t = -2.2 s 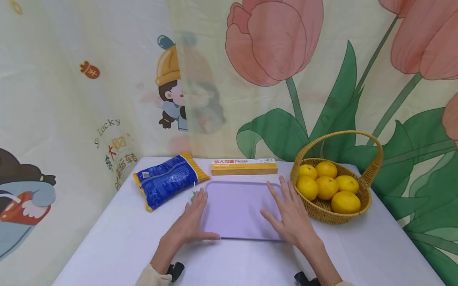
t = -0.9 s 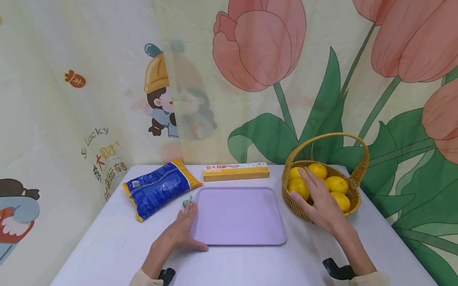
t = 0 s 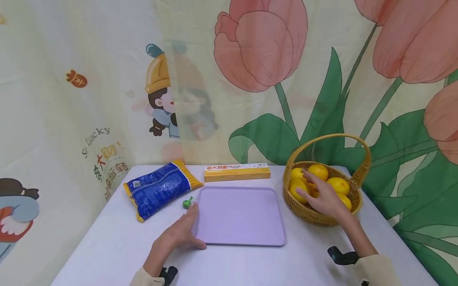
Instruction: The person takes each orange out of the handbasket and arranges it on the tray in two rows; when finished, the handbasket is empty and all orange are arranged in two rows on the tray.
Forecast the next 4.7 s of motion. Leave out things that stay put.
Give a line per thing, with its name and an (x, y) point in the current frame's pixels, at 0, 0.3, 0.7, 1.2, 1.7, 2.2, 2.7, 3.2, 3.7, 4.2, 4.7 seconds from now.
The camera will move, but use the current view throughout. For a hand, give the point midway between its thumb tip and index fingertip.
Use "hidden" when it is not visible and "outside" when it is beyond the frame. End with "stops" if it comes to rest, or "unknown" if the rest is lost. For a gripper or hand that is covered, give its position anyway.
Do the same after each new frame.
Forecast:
orange: (298, 190) (298, 190) (298, 190) (298, 190) (298, 190) (299, 191) (301, 191) (302, 184) (243, 197) (216, 196) (214, 195)
right hand: (299, 180) (300, 183) (299, 184) (297, 184) (296, 188) (296, 189) (299, 187) (301, 179) (241, 192) (214, 193) (211, 192)

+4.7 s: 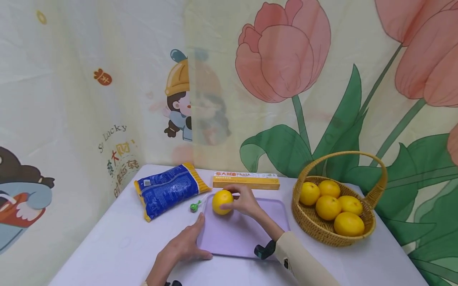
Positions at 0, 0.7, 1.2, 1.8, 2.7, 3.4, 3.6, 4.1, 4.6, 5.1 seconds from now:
orange: (309, 193) (309, 193) (309, 193) (309, 193) (309, 193) (313, 183) (318, 184) (311, 198) (260, 200) (249, 202)
right hand: (220, 198) (219, 198) (242, 201) (314, 179) (305, 189) (310, 179) (316, 178) (309, 191) (256, 196) (244, 198)

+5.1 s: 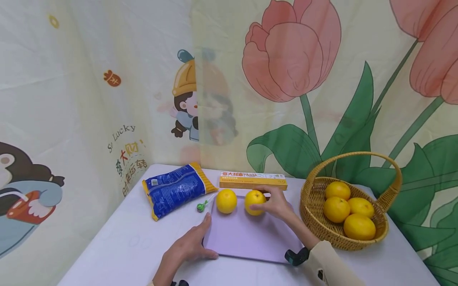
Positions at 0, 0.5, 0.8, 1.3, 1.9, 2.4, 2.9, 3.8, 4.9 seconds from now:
right hand: (251, 198) (250, 198) (249, 199) (250, 199) (266, 194) (313, 193) (339, 174) (335, 183) (331, 181)

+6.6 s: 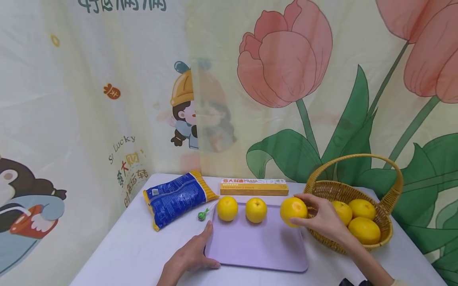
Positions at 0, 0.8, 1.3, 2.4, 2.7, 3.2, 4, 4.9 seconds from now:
orange: (293, 212) (283, 209) stops
orange: (341, 213) (341, 213) (341, 213) (341, 213) (341, 213) (341, 213) (328, 207) (328, 208)
right hand: (291, 207) (281, 205) (281, 204) (293, 203) (318, 202) (334, 204) (321, 202) (327, 201)

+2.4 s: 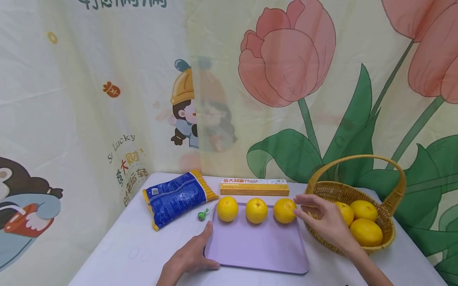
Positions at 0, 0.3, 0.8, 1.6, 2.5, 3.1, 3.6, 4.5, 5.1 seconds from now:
orange: (343, 213) (343, 213) (343, 213) (330, 208) (330, 209) (307, 232) (258, 243) (226, 244) (222, 242)
right hand: (294, 204) (320, 203) (335, 205) (322, 203) (328, 202) (305, 226) (255, 236) (221, 237) (217, 236)

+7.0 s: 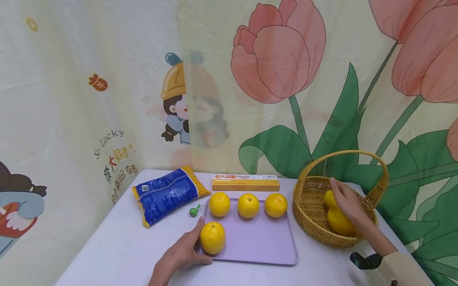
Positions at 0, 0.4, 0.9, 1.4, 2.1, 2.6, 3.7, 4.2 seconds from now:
orange: (331, 199) (322, 194) (322, 194) (324, 193) (324, 190) (320, 190) (249, 233) (247, 239)
orange: (341, 221) (326, 212) stops
right hand: (332, 180) (315, 170) (312, 181) (315, 189) (320, 187) (320, 184) (245, 228) (242, 234)

